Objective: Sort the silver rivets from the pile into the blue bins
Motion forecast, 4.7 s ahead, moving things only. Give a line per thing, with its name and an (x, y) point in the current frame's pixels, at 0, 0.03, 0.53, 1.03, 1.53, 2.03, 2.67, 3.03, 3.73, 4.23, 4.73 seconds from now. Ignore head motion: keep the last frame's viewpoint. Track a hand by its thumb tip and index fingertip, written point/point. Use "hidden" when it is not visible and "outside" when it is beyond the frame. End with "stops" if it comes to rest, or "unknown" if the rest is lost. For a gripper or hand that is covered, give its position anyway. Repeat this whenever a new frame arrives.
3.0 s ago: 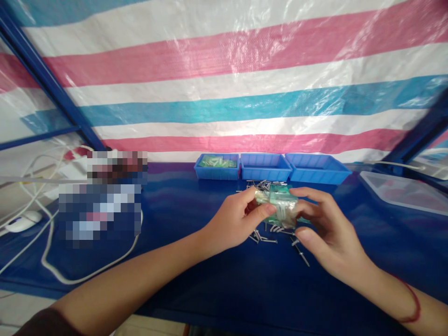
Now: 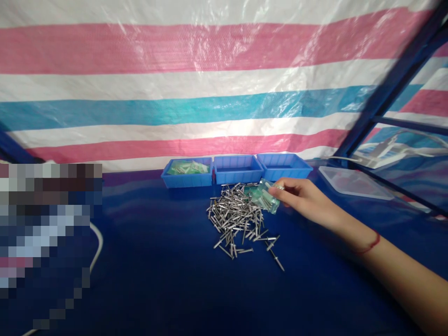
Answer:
greenish bag of white parts: (265, 198) (265, 198) (262, 192) (264, 192) (249, 224) (249, 216) (201, 166) (190, 168) stops
bright green plastic bag: (252, 189) (252, 189) (252, 189) (252, 189) (252, 189) (252, 189) (252, 189) (259, 194) (263, 188) (246, 207) (257, 207)
right hand: (269, 189)/(284, 202) (269, 190)/(284, 202) (269, 190)/(278, 202) (267, 201)/(268, 202) (265, 216)/(255, 204) (257, 217)/(258, 201) (270, 187)/(269, 180) (268, 205)/(259, 194) (273, 186)/(268, 189) (254, 216)/(251, 211) (274, 205)/(267, 195)

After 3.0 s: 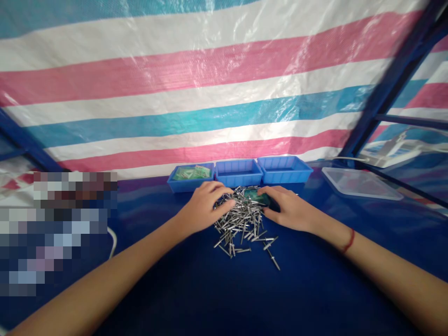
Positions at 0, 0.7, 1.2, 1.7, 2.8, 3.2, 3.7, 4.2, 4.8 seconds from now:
bright green plastic bag: (256, 197) (256, 190) (239, 208) (245, 208) (197, 171) (188, 172) stops
small clear bag of white parts: hidden hidden hidden hidden hidden hidden hidden (240, 183) (223, 205)
left hand: (231, 200)/(232, 192) (247, 234)/(242, 199) (243, 214)/(242, 209) (242, 207)/(242, 215) (190, 165)/(189, 167) (237, 231)/(237, 199) (242, 237)/(241, 205) (235, 221)/(230, 189) (220, 210)/(231, 205)
right hand: (266, 207)/(257, 196) (266, 188)/(263, 191) (247, 217)/(245, 212) (265, 206)/(257, 196) (259, 199)/(257, 199) (248, 197)/(247, 198) (246, 196)/(246, 196) (250, 183)/(253, 178) (231, 192)/(233, 196)

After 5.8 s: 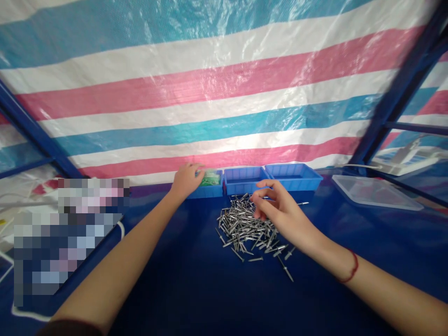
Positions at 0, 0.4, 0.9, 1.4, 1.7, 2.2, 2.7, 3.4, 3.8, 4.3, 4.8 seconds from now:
pile of silver rivets: (246, 226) (246, 226) (246, 226) (250, 218) (246, 219) (245, 217) (245, 220) (240, 221) (244, 220) stops
left hand: (203, 171)/(204, 168) (214, 176)/(215, 172) (249, 242)/(240, 198) (248, 243)/(246, 205) (250, 242)/(243, 202) (241, 222)/(246, 206) (234, 220)/(241, 215) (227, 213)/(237, 212) (241, 220)/(243, 217) (247, 224)/(247, 228) (241, 221)/(242, 221)
right hand: (253, 197)/(259, 189) (254, 197)/(255, 191) (278, 229)/(274, 190) (262, 229)/(257, 195) (256, 234)/(250, 199) (253, 227)/(245, 211) (260, 211)/(253, 209) (243, 224)/(236, 223) (252, 213)/(248, 212) (252, 219)/(251, 220) (251, 221)/(247, 221)

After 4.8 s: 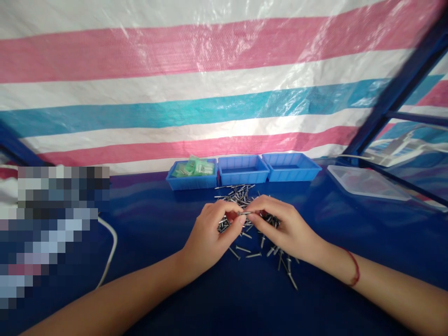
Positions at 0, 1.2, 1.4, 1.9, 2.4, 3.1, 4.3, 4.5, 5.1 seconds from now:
silver rivet: (246, 214) (249, 168) hidden hidden hidden hidden hidden hidden hidden
silver rivet: hidden hidden hidden hidden hidden hidden (248, 207) (260, 172) hidden
left hand: (240, 217)/(241, 217) (241, 167)/(242, 170) (239, 162)/(239, 164) (249, 166)/(244, 168) (229, 208)/(236, 207) (234, 214)/(239, 213) (244, 214)/(242, 202) (243, 217)/(246, 205) (259, 274)/(255, 263)
right hand: (251, 217)/(246, 217) (253, 211)/(248, 208) (253, 213)/(247, 211) (243, 240)/(229, 228) (245, 227)/(238, 225) (247, 232)/(249, 236) (256, 207)/(252, 210) (267, 175)/(265, 179) (249, 162)/(253, 165)

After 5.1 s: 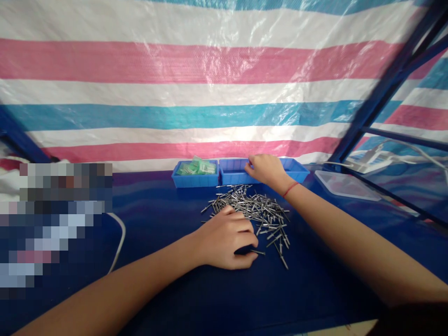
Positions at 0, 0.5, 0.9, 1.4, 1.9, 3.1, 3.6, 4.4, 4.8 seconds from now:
silver rivet: (257, 252) (252, 229) (252, 237) (248, 230) (247, 202) (244, 176) (243, 160) hidden hidden
left hand: (258, 256)/(255, 249) (249, 222)/(250, 223) (239, 212)/(240, 215) (252, 223)/(250, 225) (245, 206)/(245, 204) (242, 176)/(241, 180) (239, 159)/(234, 160) (244, 217)/(243, 211) (236, 210)/(239, 210)
right hand: (249, 164)/(252, 167) (256, 203)/(259, 210) (256, 207)/(260, 213) (254, 205)/(257, 213) (249, 207)/(247, 213) (258, 196)/(256, 190) (257, 201)/(252, 194) (255, 208)/(259, 215) (254, 208)/(259, 216)

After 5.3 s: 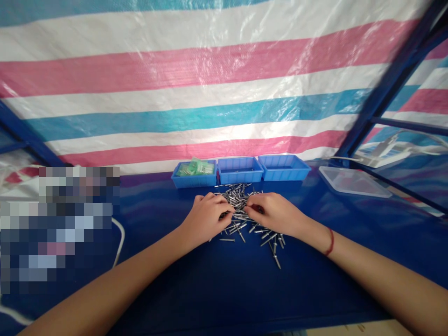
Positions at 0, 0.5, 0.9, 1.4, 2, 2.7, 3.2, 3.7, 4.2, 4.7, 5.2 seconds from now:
silver rivet: hidden (238, 208) (237, 203) (237, 205) (241, 184) hidden hidden hidden hidden hidden hidden
silver rivet: (227, 240) (227, 240) (227, 240) (227, 240) (227, 240) (197, 253) (229, 213) (228, 200) (228, 199) (227, 197) (255, 162)
left hand: (230, 215)/(235, 215) (232, 208)/(235, 211) (233, 204)/(233, 204) (237, 209)/(237, 205) (229, 201)/(228, 193) (189, 260)/(183, 255) (226, 222)/(228, 226) (227, 204)/(227, 204) (225, 204)/(226, 204) (220, 200)/(222, 200) (227, 208)/(235, 205)
right hand: (248, 209)/(255, 217) (247, 208)/(251, 216) (239, 207)/(237, 206) (241, 208)/(234, 205) (249, 186)/(244, 188) (253, 173)/(250, 166) (237, 197)/(232, 200) (227, 200)/(227, 203) (227, 201)/(222, 200) (229, 199)/(224, 203) (257, 166)/(257, 170)

